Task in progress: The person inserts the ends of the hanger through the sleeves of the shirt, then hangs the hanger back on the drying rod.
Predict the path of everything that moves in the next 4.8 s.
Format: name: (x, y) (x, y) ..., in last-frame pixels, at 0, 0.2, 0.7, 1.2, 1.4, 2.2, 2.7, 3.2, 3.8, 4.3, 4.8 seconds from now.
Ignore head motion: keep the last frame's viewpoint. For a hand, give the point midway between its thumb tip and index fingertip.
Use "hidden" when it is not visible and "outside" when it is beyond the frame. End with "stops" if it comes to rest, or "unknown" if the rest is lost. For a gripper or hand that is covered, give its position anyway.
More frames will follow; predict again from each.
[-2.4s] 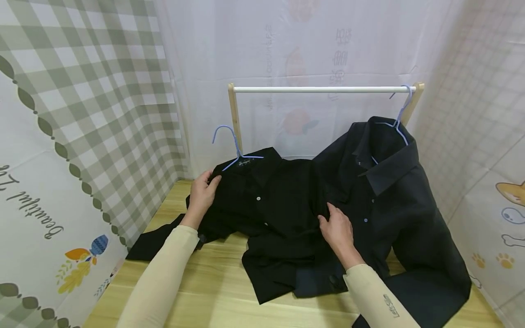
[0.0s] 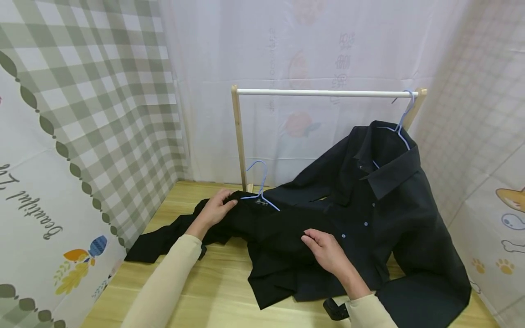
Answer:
black button-up shirt: (267, 239) (271, 238) (281, 231) (291, 231) (292, 226) (294, 220) (296, 220) (289, 221) (287, 227) (287, 228) (281, 227)
blue wire hanger: (261, 195) (269, 192) (302, 179) (329, 177) (333, 168) (336, 162) (338, 162) (342, 168) (336, 169) (340, 170) (344, 172)
left hand: (242, 199) (246, 195) (230, 201) (235, 208) (236, 199) (274, 223) (272, 221) (237, 193) (225, 195) (213, 231) (197, 202)
right hand: (308, 244) (316, 244) (343, 235) (365, 232) (366, 227) (363, 219) (365, 219) (365, 221) (358, 221) (360, 223) (362, 225)

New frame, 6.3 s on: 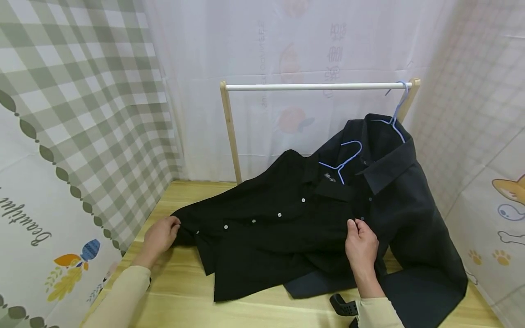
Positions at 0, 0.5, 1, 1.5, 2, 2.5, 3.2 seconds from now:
left hand: (182, 227) (174, 218) (181, 238) (152, 205) (193, 264) (204, 268) (178, 226)

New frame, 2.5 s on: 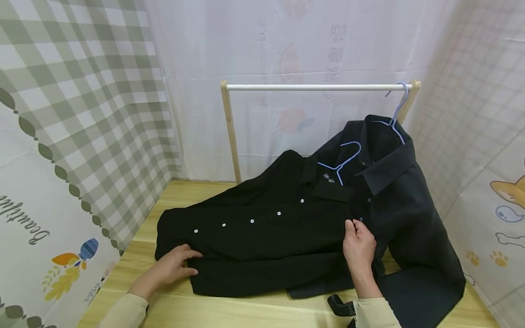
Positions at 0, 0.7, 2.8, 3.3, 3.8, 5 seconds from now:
left hand: (203, 268) (178, 225) (171, 218) (166, 219) (180, 215) (186, 223)

